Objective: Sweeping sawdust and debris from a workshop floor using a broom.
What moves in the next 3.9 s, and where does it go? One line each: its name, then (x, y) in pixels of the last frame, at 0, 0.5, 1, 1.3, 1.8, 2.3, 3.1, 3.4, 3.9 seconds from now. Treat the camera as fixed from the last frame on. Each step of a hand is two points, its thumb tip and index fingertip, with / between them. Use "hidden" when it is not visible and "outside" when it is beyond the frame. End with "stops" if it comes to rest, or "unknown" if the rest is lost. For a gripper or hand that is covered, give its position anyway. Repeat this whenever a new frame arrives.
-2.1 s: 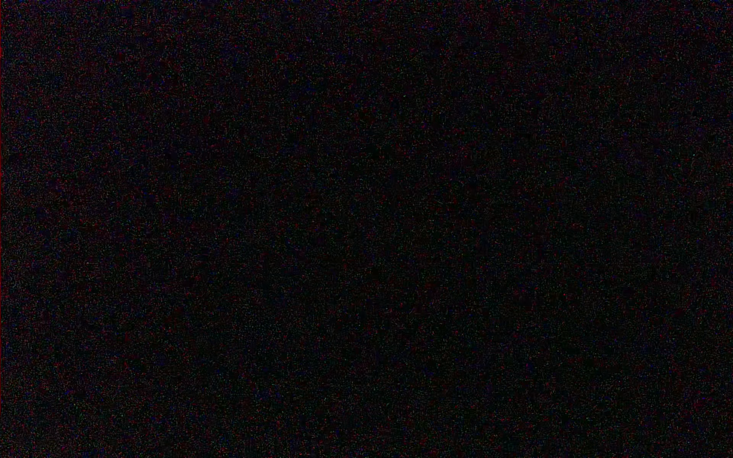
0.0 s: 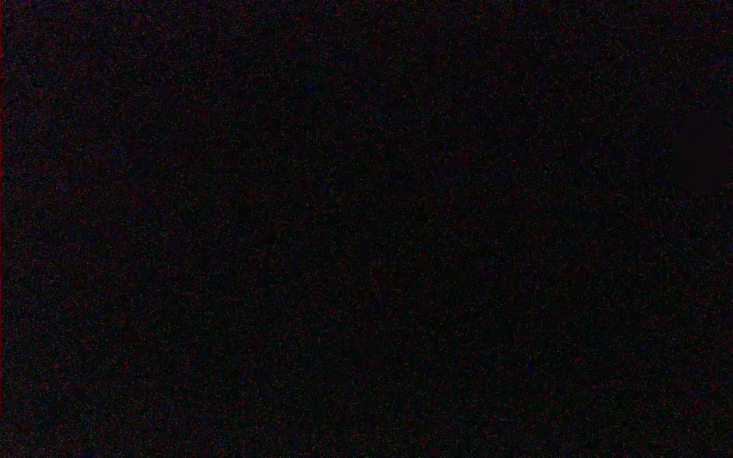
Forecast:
black plastic lens cover: hidden hidden hidden (394, 171) (383, 204) (380, 184) (408, 88) stops
straw broom with red handle: hidden hidden (470, 292) (470, 292) (470, 292) (470, 292) (470, 292) (449, 284) (446, 276)

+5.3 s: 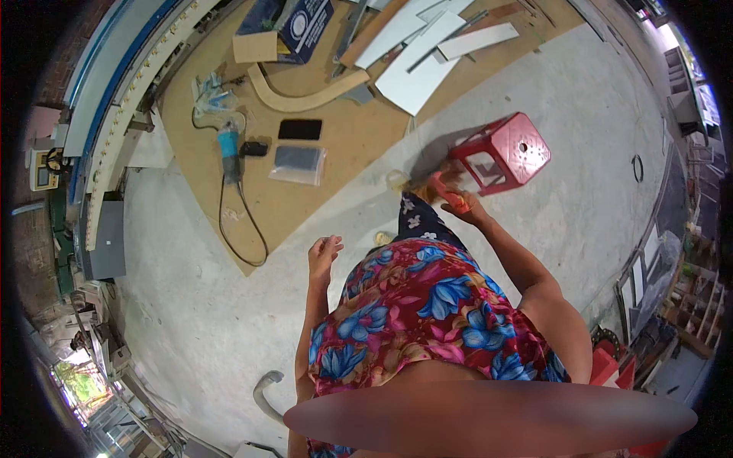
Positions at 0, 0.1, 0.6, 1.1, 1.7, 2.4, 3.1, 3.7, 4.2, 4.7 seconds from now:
straw broom with red handle: (442, 190) (436, 185) (422, 225) (556, 251) (678, 211) (654, 219) (578, 187) (587, 196) (606, 189) (594, 182)
left hand: (333, 237)/(336, 239) (333, 240)/(336, 242) (413, 225)/(416, 195) (457, 250)/(456, 240) (550, 256)/(549, 241) (560, 255)/(558, 243) unknown
right hand: (447, 209)/(447, 188) (446, 215)/(444, 192) (411, 199)/(404, 195) (441, 218)/(432, 212) (527, 209)/(522, 209) (537, 215)/(532, 213) (549, 178)/(546, 179) (557, 184)/(552, 187) (559, 172)/(552, 175) (554, 174)/(548, 180)

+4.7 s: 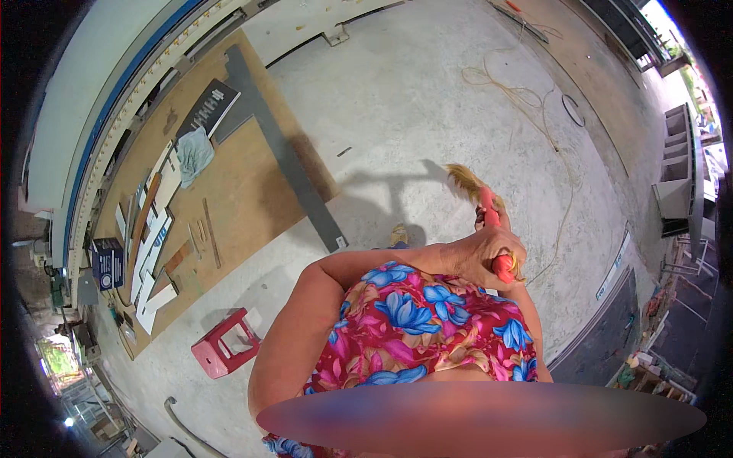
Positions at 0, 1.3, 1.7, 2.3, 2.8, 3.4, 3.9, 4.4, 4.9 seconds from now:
straw broom with red handle: (488, 206) (521, 94) (532, 56) (522, 74) (535, 64) (515, 78) (519, 113) (494, 123) (520, 98)
left hand: (510, 282)/(506, 269) (582, 153)/(577, 149) (574, 113)/(575, 106) (569, 119)/(568, 109) (584, 125)/(570, 100) (542, 124)/(527, 104) (559, 139)/(552, 139) (567, 147)/(562, 151) (556, 151)/(550, 154)
right hand: (491, 207)/(484, 213) (529, 115)/(530, 119) (536, 77)/(538, 83) (524, 96)/(531, 99) (536, 89)/(537, 92) (514, 104)/(516, 107) (524, 140)/(527, 143) (538, 144)/(525, 135) (529, 117)/(530, 120)

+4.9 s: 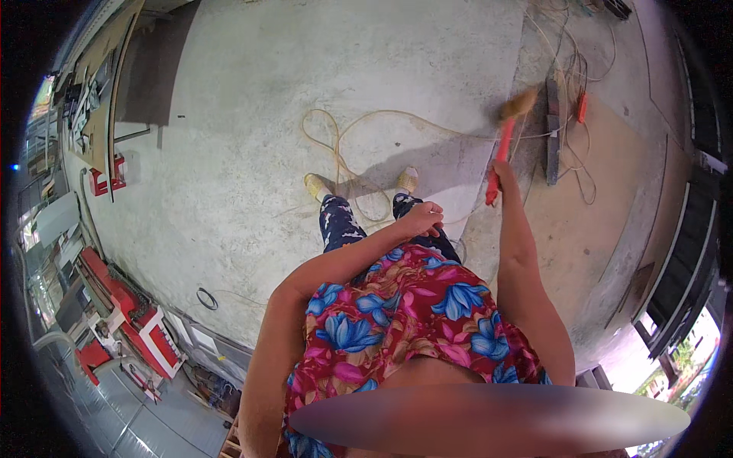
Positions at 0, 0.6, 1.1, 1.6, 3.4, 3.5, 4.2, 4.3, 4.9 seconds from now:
straw broom with red handle: (504, 143) (496, 172) (420, 144) (512, 136) (531, 98) (538, 100) (522, 82) (540, 80) (430, 76)
left hand: (443, 217)/(443, 213) (452, 212)/(452, 206) (457, 197)/(442, 192) (509, 206)/(503, 215) (563, 194)/(562, 193) (565, 192)/(562, 192) (575, 183)/(573, 182) (571, 156)/(570, 160) (515, 120)/(516, 126)
right hand: (491, 165)/(490, 169) (493, 223)/(494, 216) (444, 189)/(441, 182) (498, 165)/(498, 164) (539, 148)/(538, 147) (541, 146)/(541, 146) (543, 138)/(541, 132) (545, 122)/(544, 119) (469, 110)/(463, 102)

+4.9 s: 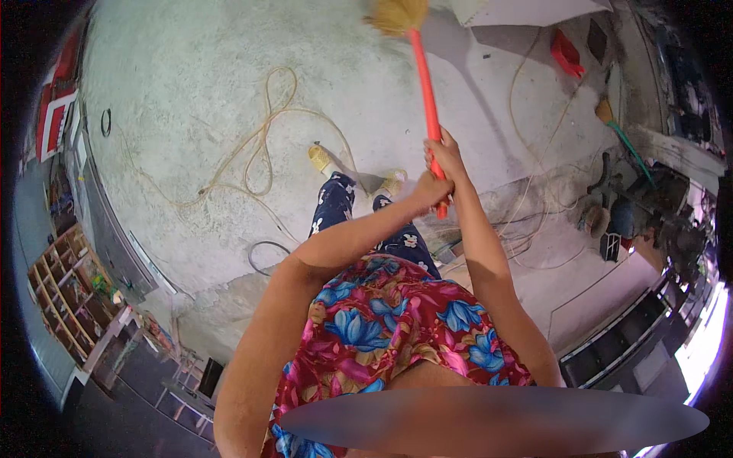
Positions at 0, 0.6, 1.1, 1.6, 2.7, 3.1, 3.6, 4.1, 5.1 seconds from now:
straw broom with red handle: (427, 94) (383, 96) (432, 132) (396, 86) (445, 142) (471, 119) (407, 72) (440, 65) (365, 77)
left hand: (451, 185)/(448, 190) (407, 160)/(404, 168) (421, 187)/(417, 192) (426, 164)/(421, 167) (417, 210)/(412, 214) (455, 137)/(446, 138) (440, 149)/(439, 158) (450, 116)/(448, 120) (412, 174)/(404, 169)
right hand: (426, 145)/(428, 135) (382, 133)/(383, 134) (407, 158)/(410, 160) (402, 138)/(402, 128) (413, 171)/(411, 175) (446, 123)/(446, 128) (414, 124)/(415, 118) (436, 98)/(437, 102) (382, 139)/(385, 137)

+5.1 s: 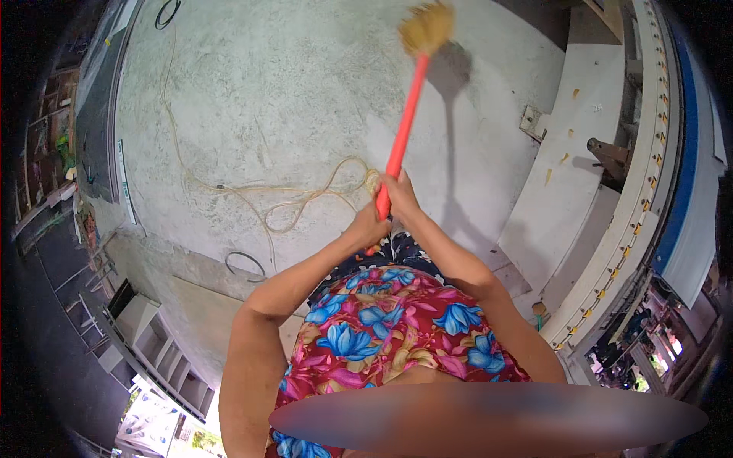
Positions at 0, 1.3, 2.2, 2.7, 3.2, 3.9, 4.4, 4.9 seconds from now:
straw broom with red handle: (408, 118) (427, 143) (444, 123) (456, 147) (405, 84) (460, 141) (500, 148) (502, 129)
left hand: (384, 220)/(380, 210) (404, 193)/(397, 199) (423, 187)/(419, 192) (410, 201)/(408, 202) (401, 175)/(399, 175) (422, 194)/(421, 192) (392, 192)/(392, 187) (383, 197)/(382, 189)
right hand: (380, 175)/(384, 174) (397, 163)/(396, 167) (417, 157)/(418, 158) (414, 168)/(413, 172) (388, 135)/(392, 130) (449, 168)/(448, 168) (472, 174)/(480, 171) (485, 166)/(487, 159)

